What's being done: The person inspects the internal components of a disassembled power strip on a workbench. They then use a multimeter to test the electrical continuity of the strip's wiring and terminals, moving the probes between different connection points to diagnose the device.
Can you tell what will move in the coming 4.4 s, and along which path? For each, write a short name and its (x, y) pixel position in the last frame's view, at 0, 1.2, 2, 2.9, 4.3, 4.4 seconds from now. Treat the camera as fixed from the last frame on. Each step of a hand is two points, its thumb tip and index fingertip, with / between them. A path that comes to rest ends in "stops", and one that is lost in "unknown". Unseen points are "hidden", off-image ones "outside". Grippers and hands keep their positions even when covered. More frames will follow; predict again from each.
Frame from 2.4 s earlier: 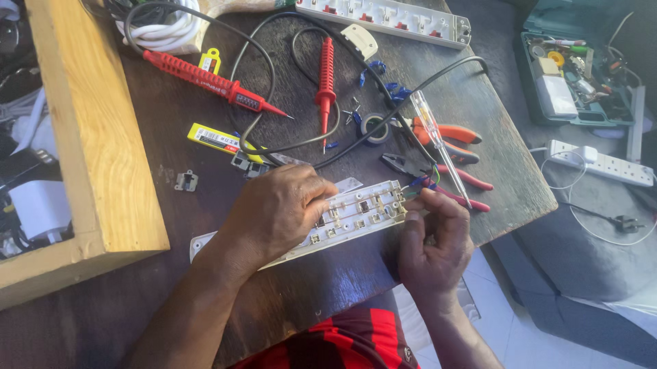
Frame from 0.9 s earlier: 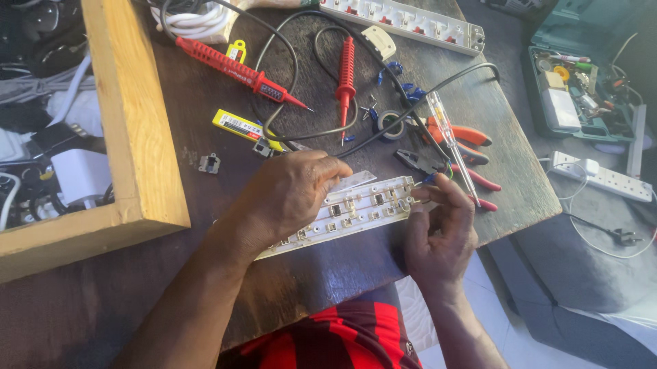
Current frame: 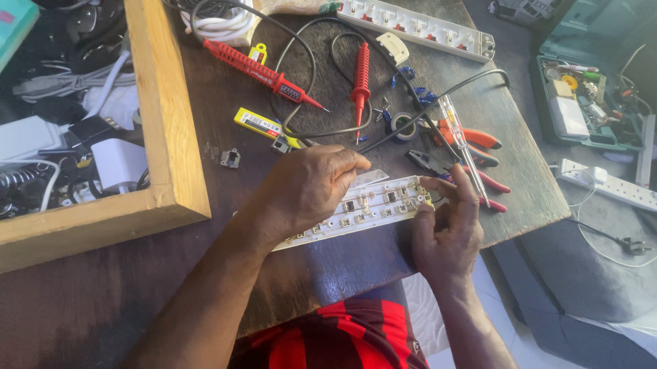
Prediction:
left hand: (358, 173)/(365, 163) (324, 190)/(343, 188) (340, 248)/(331, 189) (339, 247)/(331, 183) (344, 253)/(337, 227) (345, 267)/(335, 253)
right hand: (427, 206)/(459, 168) (420, 207)/(443, 177) (377, 238)/(376, 225) (368, 232)/(367, 216) (377, 232)/(378, 228) (378, 234)/(378, 230)

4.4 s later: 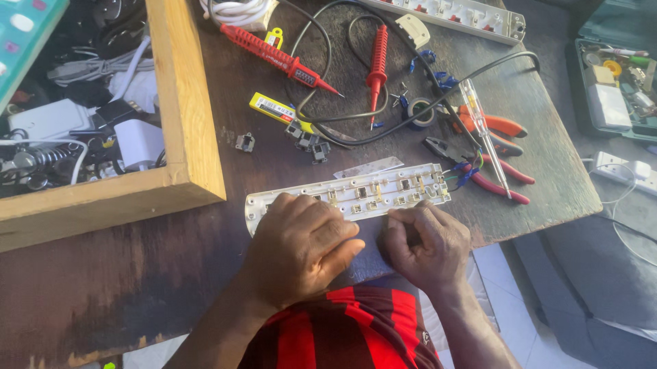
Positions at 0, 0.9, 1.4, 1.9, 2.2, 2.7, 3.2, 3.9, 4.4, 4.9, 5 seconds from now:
left hand: (360, 250)/(350, 236) (372, 247)/(374, 201) (374, 235)/(370, 204) (384, 252)/(369, 207) (388, 293)/(394, 238) (316, 239)/(301, 178) (314, 234)/(292, 162) (310, 234)/(291, 160) (310, 231)/(295, 159) stops
right hand: (394, 220)/(395, 216) (392, 217)/(389, 197) (389, 217)/(386, 199) (390, 215)/(390, 199) (400, 213)/(398, 202) (405, 208)/(404, 198) (407, 207)/(407, 196) (363, 217)/(362, 205) (361, 215)/(358, 207) stops

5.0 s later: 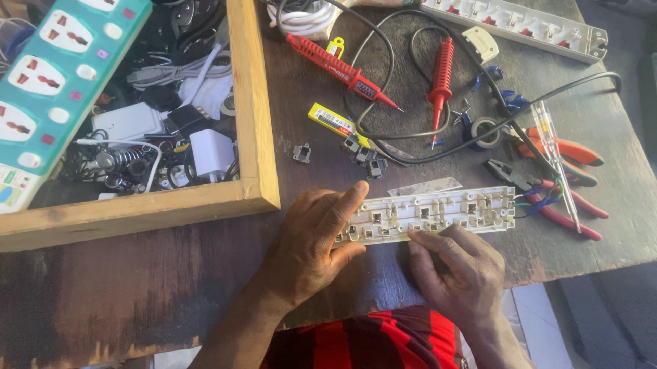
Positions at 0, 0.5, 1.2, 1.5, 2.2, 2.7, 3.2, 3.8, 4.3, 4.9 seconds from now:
left hand: (365, 255)/(364, 186) (365, 257)/(366, 190) (371, 260)/(362, 185) (369, 260)/(359, 183) (369, 258)/(358, 181) (369, 256)/(357, 181) (369, 254)/(354, 181) (368, 248)/(360, 187) (344, 230)/(354, 198) (357, 239)/(370, 224)

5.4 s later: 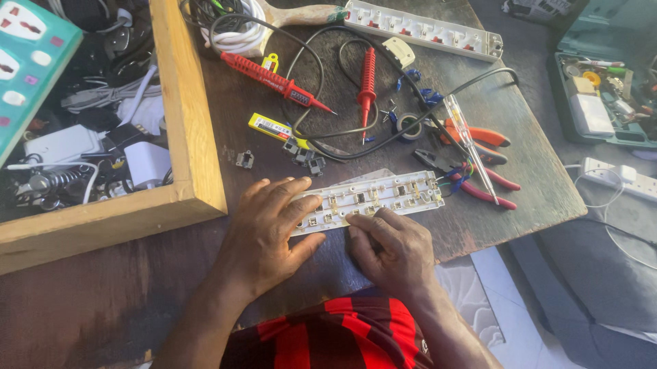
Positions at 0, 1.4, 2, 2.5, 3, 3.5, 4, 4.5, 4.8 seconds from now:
left hand: (322, 239)/(317, 198) (322, 237)/(311, 176) (322, 237)/(311, 175) (319, 238)/(309, 172) (317, 240)/(305, 176) (317, 241)/(306, 176) stops
right hand: (354, 231)/(350, 217) (355, 231)/(352, 217) (355, 231)/(352, 217) (381, 211)/(383, 190) (383, 218)/(387, 196) (381, 216)/(384, 197) (393, 209)/(399, 191) stops

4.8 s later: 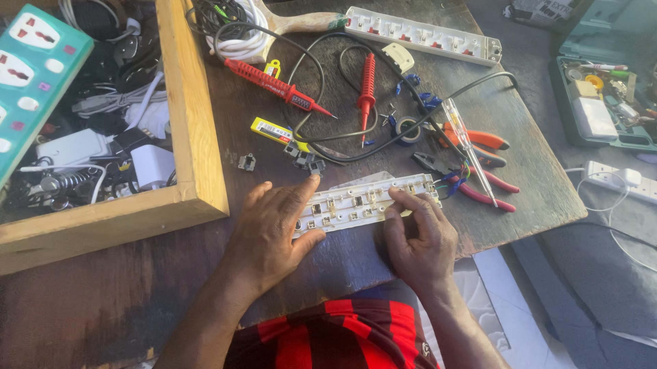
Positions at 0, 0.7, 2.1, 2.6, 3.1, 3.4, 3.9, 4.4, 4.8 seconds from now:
black plug with cord: hidden hidden outside outside outside outside outside (598, 236) (616, 241)
left hand: (325, 237)/(314, 176) (317, 238)/(307, 179) (330, 234)/(322, 184) (384, 223)/(393, 193) (457, 170)/(467, 137) (571, 121)/(589, 87) outside outside outside
right hand: (391, 211)/(397, 192) (453, 187)/(466, 181) (475, 193)/(476, 186) (486, 177)/(490, 172) (500, 70)/(501, 63) (577, 136)/(580, 127) (642, 250)/(633, 253) (588, 252)/(598, 237) (593, 256)/(598, 243)

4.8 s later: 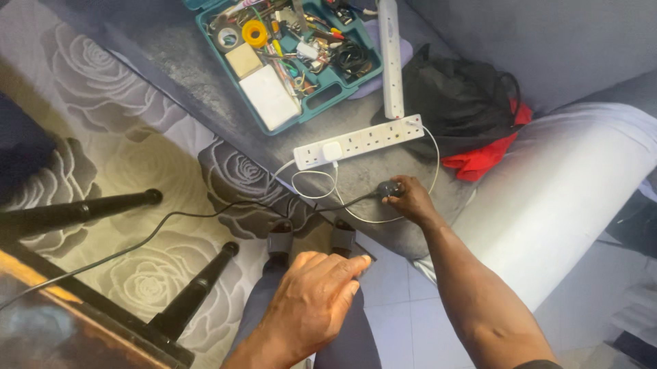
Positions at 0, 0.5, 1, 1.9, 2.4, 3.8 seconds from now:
black plug with cord: (390, 190) (406, 168) (380, 158) (369, 152) (365, 149) outside
left hand: (355, 286)/(366, 261) (360, 270)/(364, 245) (370, 253)/(371, 226) (377, 244)/(379, 222) (379, 245)/(378, 222) outside
right hand: (384, 200)/(393, 177) (402, 177)/(404, 159) (369, 164)/(374, 156) (365, 158)/(377, 146) (360, 156)/(380, 160) (253, 290)/(257, 276)

